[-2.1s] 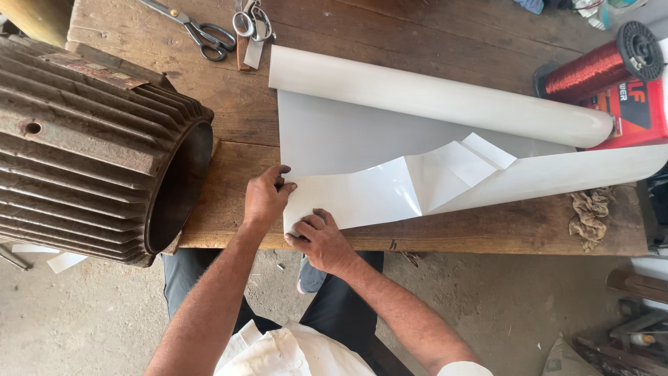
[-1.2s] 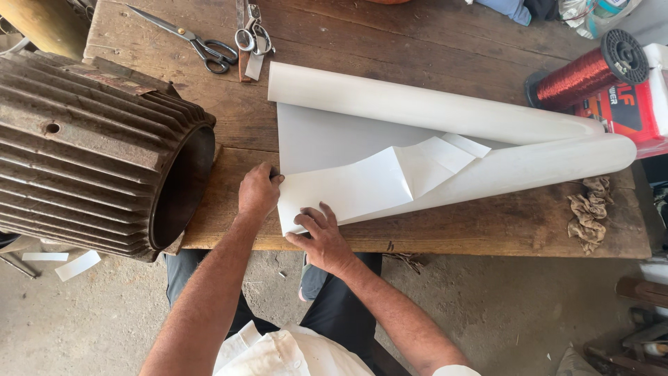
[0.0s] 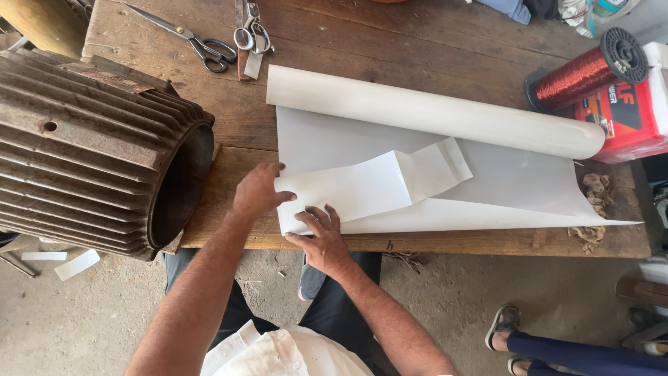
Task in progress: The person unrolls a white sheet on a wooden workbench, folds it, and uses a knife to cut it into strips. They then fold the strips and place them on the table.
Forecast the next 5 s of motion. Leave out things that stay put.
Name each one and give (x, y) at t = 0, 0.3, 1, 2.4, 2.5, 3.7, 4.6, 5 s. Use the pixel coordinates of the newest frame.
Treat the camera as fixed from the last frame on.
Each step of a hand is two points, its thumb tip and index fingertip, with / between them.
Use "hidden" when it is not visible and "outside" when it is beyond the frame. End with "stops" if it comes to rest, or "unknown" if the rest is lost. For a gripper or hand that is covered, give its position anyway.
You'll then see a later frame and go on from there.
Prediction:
large white sheet roll: (433, 146) (435, 148) (434, 157) (437, 159) (437, 158) (428, 145) (422, 145) (419, 142)
folded white strip: (381, 186) (367, 168) (307, 38) (258, 76) (259, 67) (231, 122) stops
left hand: (295, 196)/(284, 163) (273, 166)/(266, 167) (233, 37)/(228, 35) (299, 163)/(278, 118) (291, 143)/(260, 89) (287, 230)/(289, 200) (285, 235)/(285, 195) (285, 233)/(285, 194)

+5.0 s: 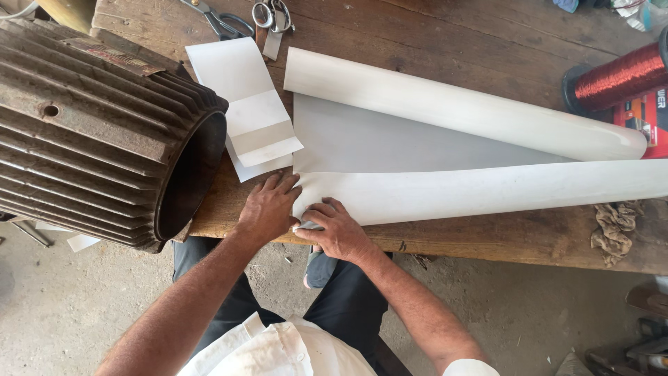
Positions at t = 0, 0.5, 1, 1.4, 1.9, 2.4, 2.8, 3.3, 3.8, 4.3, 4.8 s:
large white sheet roll: (444, 141) (445, 140) (445, 137) (448, 138) (460, 152) (453, 155) (446, 153) (448, 162) (446, 161) (462, 155) (460, 163)
left hand: (297, 229)/(298, 187) (297, 230)/(298, 187) (294, 226)/(300, 187) (289, 220)/(300, 187) (297, 212)/(305, 188) (402, 234)/(417, 226) (375, 222)/(384, 209) (377, 223)/(388, 214) (377, 228)/(388, 219) (384, 227)/(395, 216) (360, 232)/(366, 222)
right hand: (312, 252)/(297, 233) (307, 243)/(297, 233) (307, 244)/(302, 234) (362, 235)/(361, 231) (452, 234)/(447, 228) (450, 237)/(446, 230) (451, 233)/(444, 227) (438, 230)/(446, 235) (469, 229)/(475, 238) (536, 225)/(539, 234) (590, 224)/(594, 230)

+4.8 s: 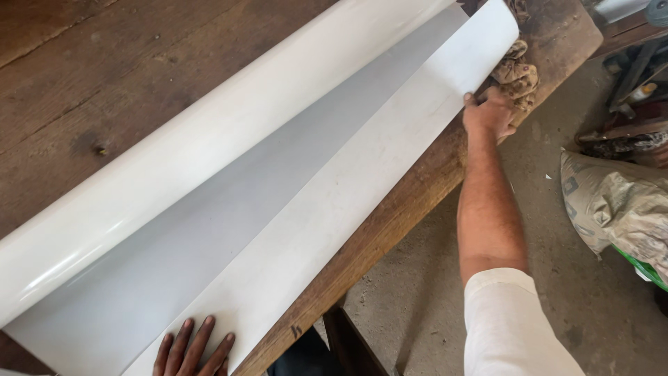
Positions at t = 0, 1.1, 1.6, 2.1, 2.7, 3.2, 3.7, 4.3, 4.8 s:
large white sheet roll: (277, 167) (278, 165) (284, 158) (280, 160) (275, 156) (260, 178) (178, 195) (158, 223) (162, 219)
right hand: (467, 98)/(475, 101) (521, 39)/(538, 47) (503, 39)/(518, 31) (486, 39)/(511, 21) (541, 37)/(572, 38) (458, 123)/(471, 128) outside outside outside

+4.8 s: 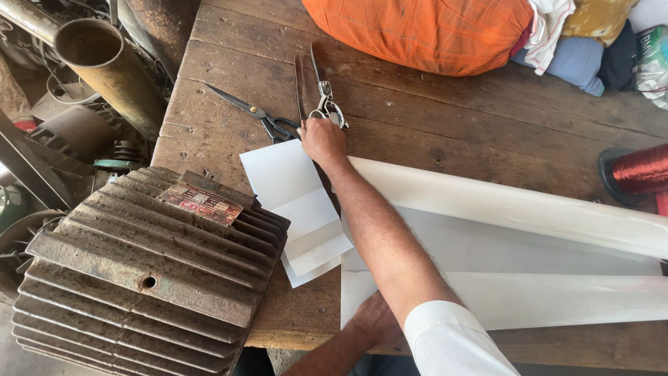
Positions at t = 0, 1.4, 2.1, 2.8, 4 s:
large white sheet roll: (491, 245) (494, 265) stops
wooden-handled knife: (304, 113) (486, 355) outside outside (379, 369)
left hand: (422, 332)/(424, 294) (417, 337)/(422, 316) (417, 333)/(423, 320) (420, 336)/(426, 320) (422, 333)/(429, 323)
right hand: (296, 128)/(307, 135) outside/(488, 373) outside/(486, 358) (436, 360)/(450, 340) (388, 366)/(383, 344)

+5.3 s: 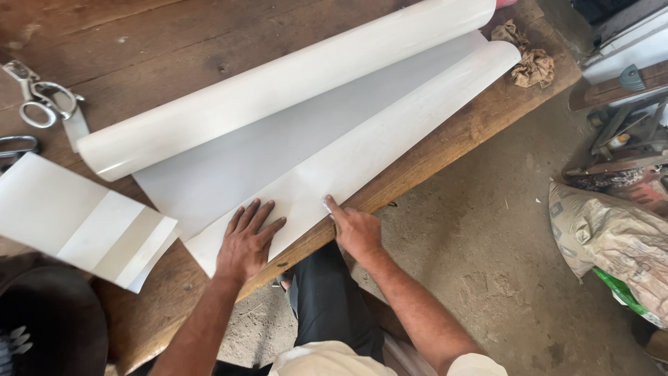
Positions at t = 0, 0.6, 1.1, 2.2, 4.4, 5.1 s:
large white sheet roll: (303, 127) (316, 113) (312, 119) (318, 118) (325, 133) (304, 145)
wooden-handled knife: (339, 230) (406, 157) (467, 142) (407, 208) (507, 114) (440, 144)
left hand: (272, 233)/(284, 220) (275, 230)/(281, 212) (281, 229)/(281, 210) (302, 245)/(290, 204) (280, 267)/(280, 257) (282, 272)/(285, 259)
right hand: (332, 217)/(327, 196) (402, 155)/(401, 133) (459, 111)/(463, 99) (390, 172)/(390, 156) (505, 112)/(506, 103) (442, 152)/(441, 137)

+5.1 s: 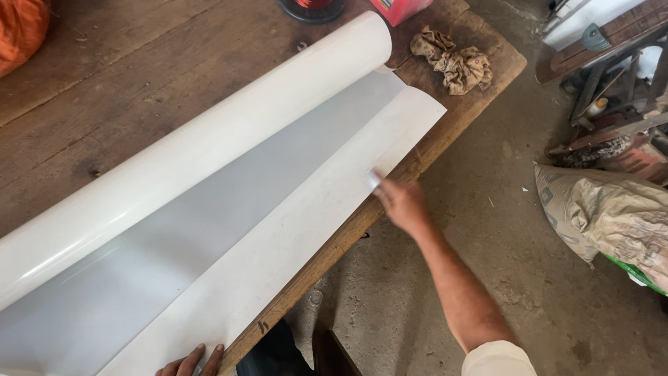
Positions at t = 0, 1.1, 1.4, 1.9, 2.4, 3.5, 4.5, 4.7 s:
large white sheet roll: (230, 204) (203, 204) (171, 229) (156, 254) (131, 279) (153, 266) (162, 258) (168, 254)
wooden-handled knife: (376, 185) (437, 185) (395, 222) outside hidden outside outside outside
left hand: (216, 363)/(219, 344) (222, 364)/(223, 335) (209, 354)/(208, 330) (172, 354)/(177, 341) outside/(131, 368) outside/(92, 340) outside/(160, 323) outside
right hand: (380, 194)/(376, 176) (439, 137)/(445, 131) (395, 178)/(404, 166) (231, 330)/(229, 300) outside outside outside outside

